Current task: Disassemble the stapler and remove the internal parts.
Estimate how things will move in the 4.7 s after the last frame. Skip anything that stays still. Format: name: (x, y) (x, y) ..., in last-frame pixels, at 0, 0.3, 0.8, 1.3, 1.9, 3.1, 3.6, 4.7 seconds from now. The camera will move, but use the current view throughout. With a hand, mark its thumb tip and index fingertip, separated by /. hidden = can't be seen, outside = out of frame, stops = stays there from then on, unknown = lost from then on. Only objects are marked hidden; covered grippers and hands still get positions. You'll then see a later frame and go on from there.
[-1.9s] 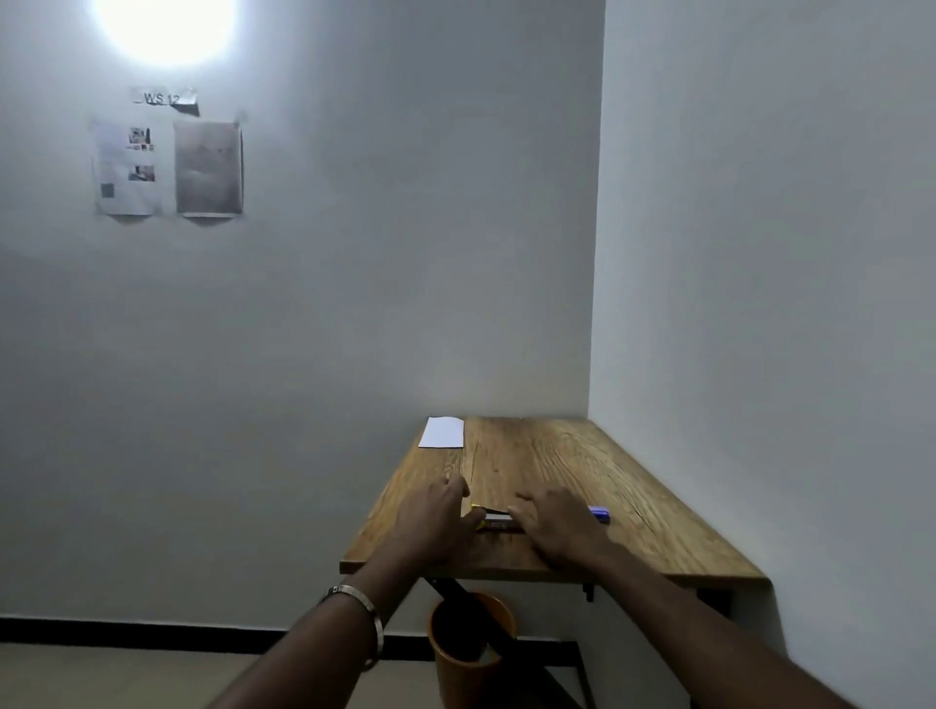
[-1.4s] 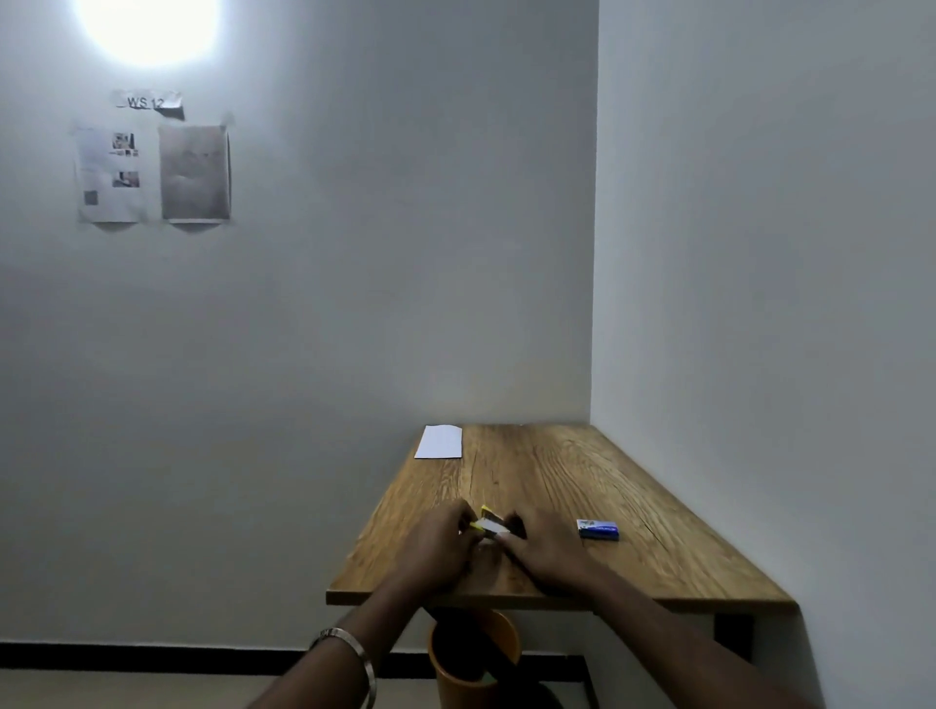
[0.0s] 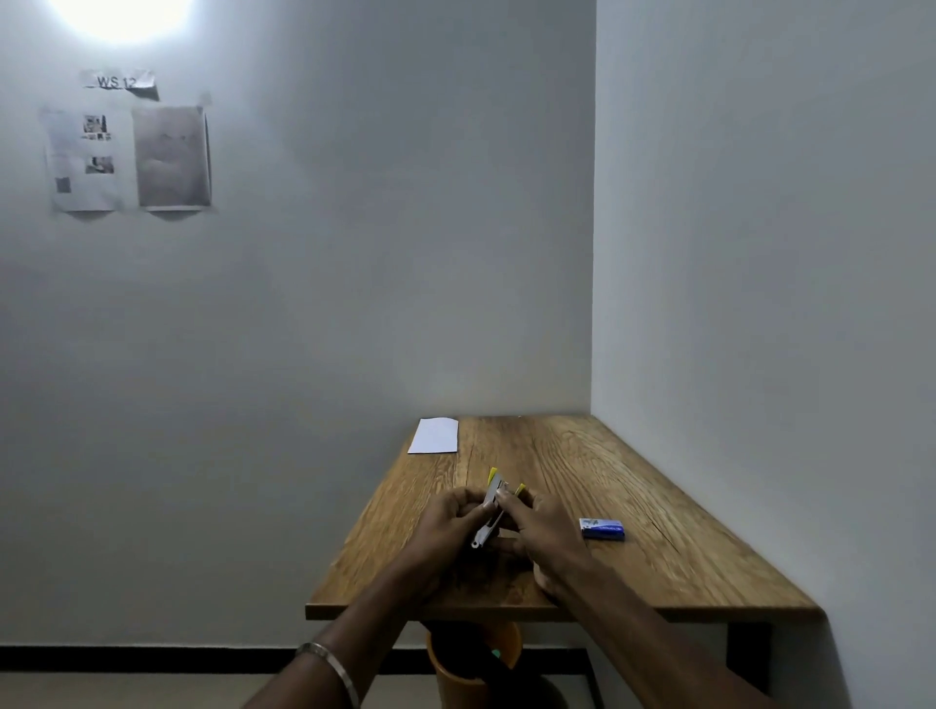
silver and yellow stapler: (491, 510) (487, 518) (481, 523) (472, 530) (480, 534) (511, 530) (504, 530) (492, 531)
left hand: (492, 500)/(499, 503) (477, 490)/(475, 485) (461, 510)/(447, 489) (445, 529)/(434, 522) (473, 514)/(473, 511) (495, 520)/(501, 515) (491, 514)/(500, 508) (473, 529)/(478, 510)
right hand: (498, 494)/(488, 498) (509, 491)/(499, 496) (513, 510)/(516, 498) (517, 522)/(517, 517) (522, 525)/(518, 516) stops

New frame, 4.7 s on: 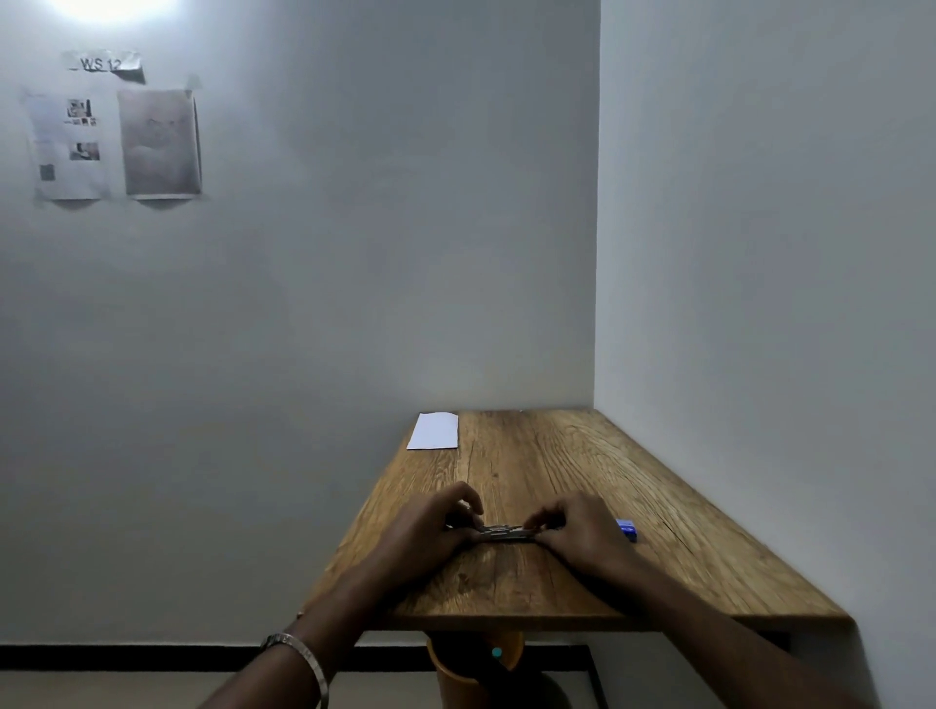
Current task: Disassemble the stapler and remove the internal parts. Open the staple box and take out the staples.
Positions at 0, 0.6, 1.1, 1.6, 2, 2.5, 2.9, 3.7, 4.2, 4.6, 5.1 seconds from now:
silver and yellow stapler: (496, 534) (485, 533) (496, 525) (516, 510) (507, 485) (504, 507) (498, 525) (491, 528) (427, 538) stops
blue staple box: (626, 529) (626, 529) (626, 529) (626, 529) (626, 529) (626, 529) (626, 529) (601, 524) (548, 549) stops
short gray staple strip: hidden hidden hidden hidden (539, 511) (586, 506) (617, 510) (622, 511) stops
left hand: (475, 531)/(480, 511) (474, 530)/(482, 508) (479, 529)/(480, 509) (499, 526)/(511, 523) (498, 497)/(498, 483) (487, 515)/(482, 496) (481, 527)/(483, 507) (482, 529)/(477, 497) (518, 549)/(524, 532) (512, 551)/(515, 520) (525, 553)/(525, 535)
right hand: (531, 529)/(523, 521) (503, 531)/(494, 525) (542, 512)/(533, 507) (544, 505)/(516, 510) (544, 476)/(510, 480) (564, 500)/(558, 500) (623, 509)/(610, 513) (597, 510)/(595, 503) (534, 553)/(523, 532) (530, 557)/(520, 504) (551, 556)/(538, 515)

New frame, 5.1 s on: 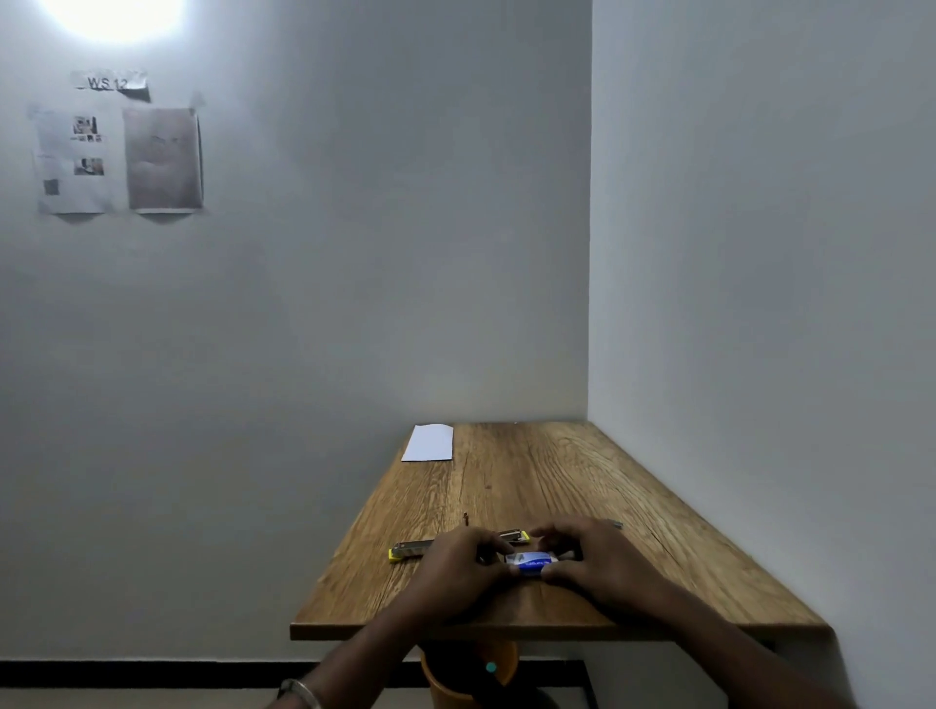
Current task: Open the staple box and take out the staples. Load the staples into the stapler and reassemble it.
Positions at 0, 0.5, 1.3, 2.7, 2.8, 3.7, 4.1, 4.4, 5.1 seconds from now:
silver and yellow stapler: (421, 548) (421, 548) (421, 548) (483, 540) (474, 542) (460, 543) stops
silver staple strip: hidden hidden hidden (539, 536) (532, 534) (481, 532) (483, 533) (483, 536) hidden
left hand: (515, 563)/(516, 546) (515, 564)/(516, 546) (516, 564)/(514, 543) (471, 533)/(469, 527) (453, 529)/(450, 520) (455, 543)/(452, 531) stops
right hand: (541, 567)/(528, 526) (568, 570)/(555, 531) (563, 556)/(553, 547) (538, 534)/(543, 535) (532, 535)/(538, 534) (491, 533)/(484, 524) (489, 534)/(485, 523) (493, 534)/(487, 527) (493, 534)/(479, 533)

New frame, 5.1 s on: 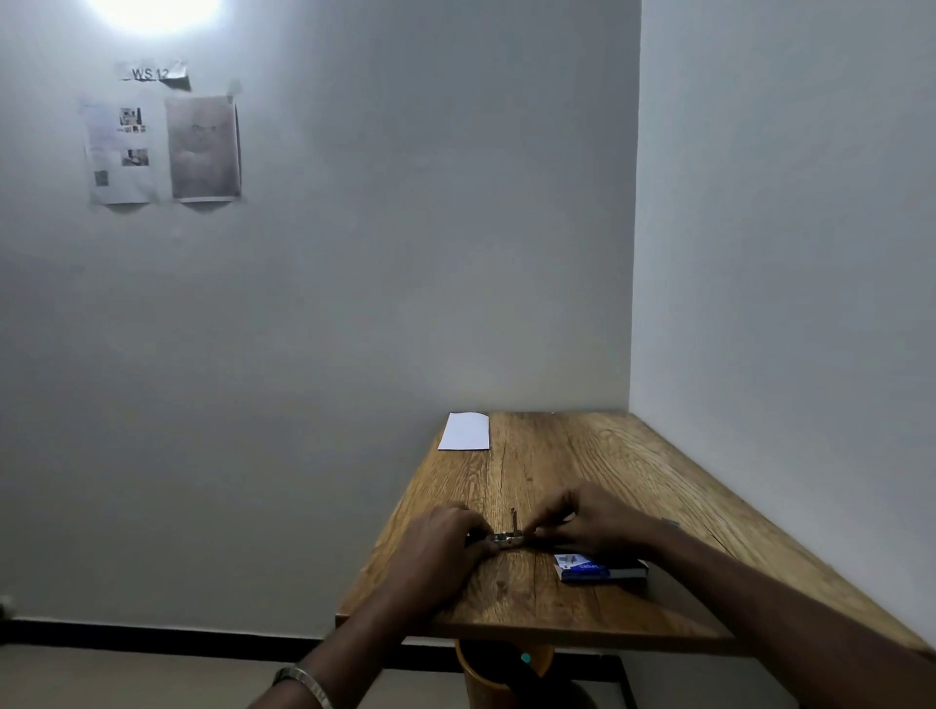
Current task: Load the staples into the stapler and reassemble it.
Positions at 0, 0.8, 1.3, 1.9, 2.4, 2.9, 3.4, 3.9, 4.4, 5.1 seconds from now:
silver and yellow stapler: (505, 539) (510, 538) (509, 539) (514, 537) (509, 539) (523, 523) (522, 510) (522, 507) (562, 483) (579, 492)
left hand: (499, 534)/(497, 522) (497, 538)/(497, 525) (500, 536)/(497, 524) (498, 537)/(495, 515) (475, 534)/(473, 519) (527, 506)/(520, 486) (537, 520)/(527, 498) (525, 507)/(520, 488) (484, 475)/(503, 489) (495, 486)/(507, 495)
right hand: (540, 530)/(525, 528) (516, 516)/(509, 503) (547, 524)/(540, 518) (567, 534)/(557, 511) (567, 528)/(558, 520) (552, 520)/(540, 518) (549, 499)/(544, 492) (520, 457)/(502, 490) (560, 430)/(529, 465) (573, 434)/(544, 470)

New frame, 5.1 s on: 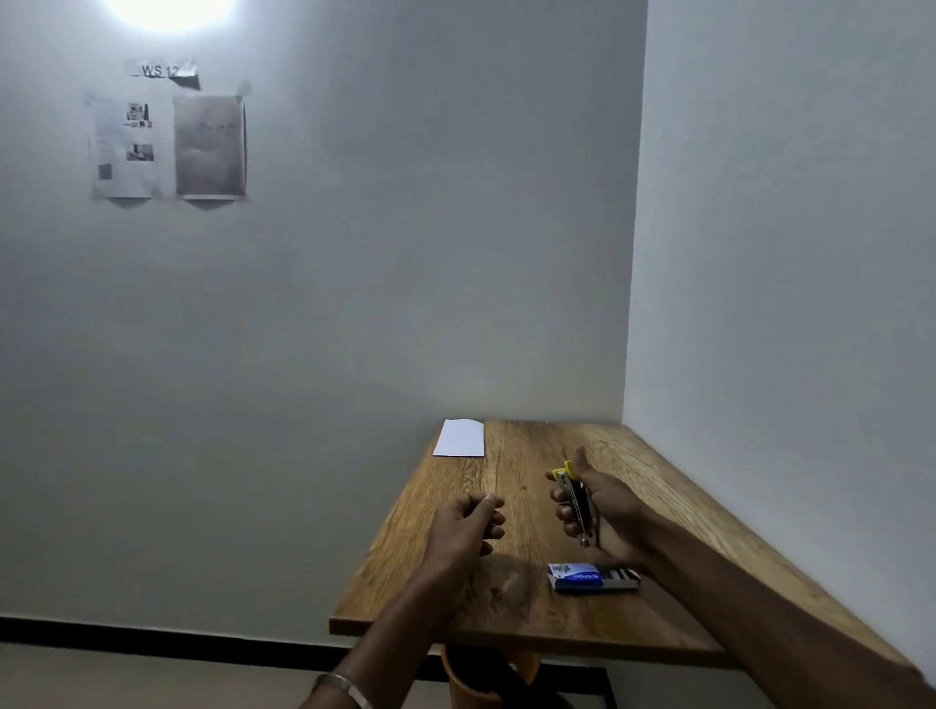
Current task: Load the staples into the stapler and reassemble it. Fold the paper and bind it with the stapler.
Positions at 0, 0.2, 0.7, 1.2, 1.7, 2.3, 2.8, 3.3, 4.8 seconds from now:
silver and yellow stapler: (575, 503) (600, 513) (599, 528) (599, 532) (616, 538) stops
white paper: (461, 439) (461, 439) (461, 439) (461, 439) (461, 439) (461, 439) (463, 434) (460, 441) (469, 492)
left hand: (492, 495)/(504, 504) (495, 496)/(505, 505) (499, 500)/(507, 508) (500, 500)/(508, 507) (509, 506)/(512, 499) (481, 465)/(469, 436) (467, 460)/(452, 443) (469, 472)/(455, 477) (460, 520)/(466, 512)
right hand: (571, 445)/(541, 480) (567, 470)/(570, 493) (583, 549)/(586, 541) (585, 549)/(582, 523) (553, 512)/(551, 486) (487, 464)/(488, 433) (474, 460)/(476, 434) (475, 471)/(480, 478) (501, 532)/(504, 533)

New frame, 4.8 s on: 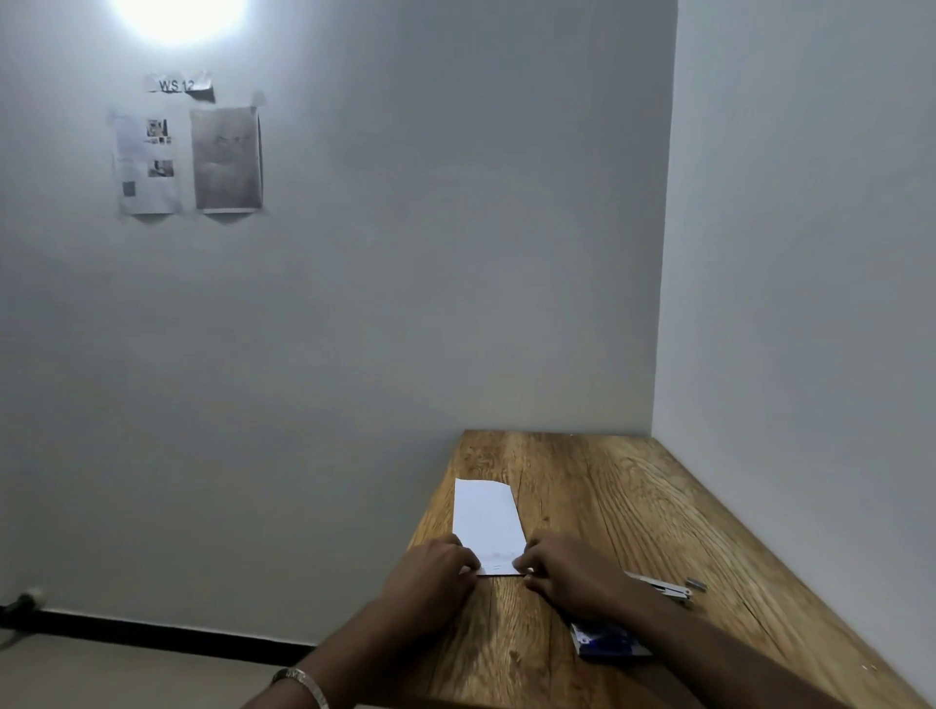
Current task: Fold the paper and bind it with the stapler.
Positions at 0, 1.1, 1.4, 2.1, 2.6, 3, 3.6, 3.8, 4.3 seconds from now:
left hand: (478, 561)/(484, 550) (471, 554)/(475, 549) (462, 555)/(466, 558) (461, 535)/(462, 536) (461, 546)/(463, 543) (483, 553)/(496, 543) (459, 552)/(465, 545) (458, 551)/(461, 547) (453, 550)/(460, 550)
right hand: (520, 575)/(524, 574) (523, 565)/(519, 553) (529, 557)/(523, 559) (517, 534)/(527, 540) (517, 541)/(528, 545) (509, 562)/(492, 550) (536, 561)/(536, 567) (525, 555)/(536, 566) (519, 553)/(527, 543)

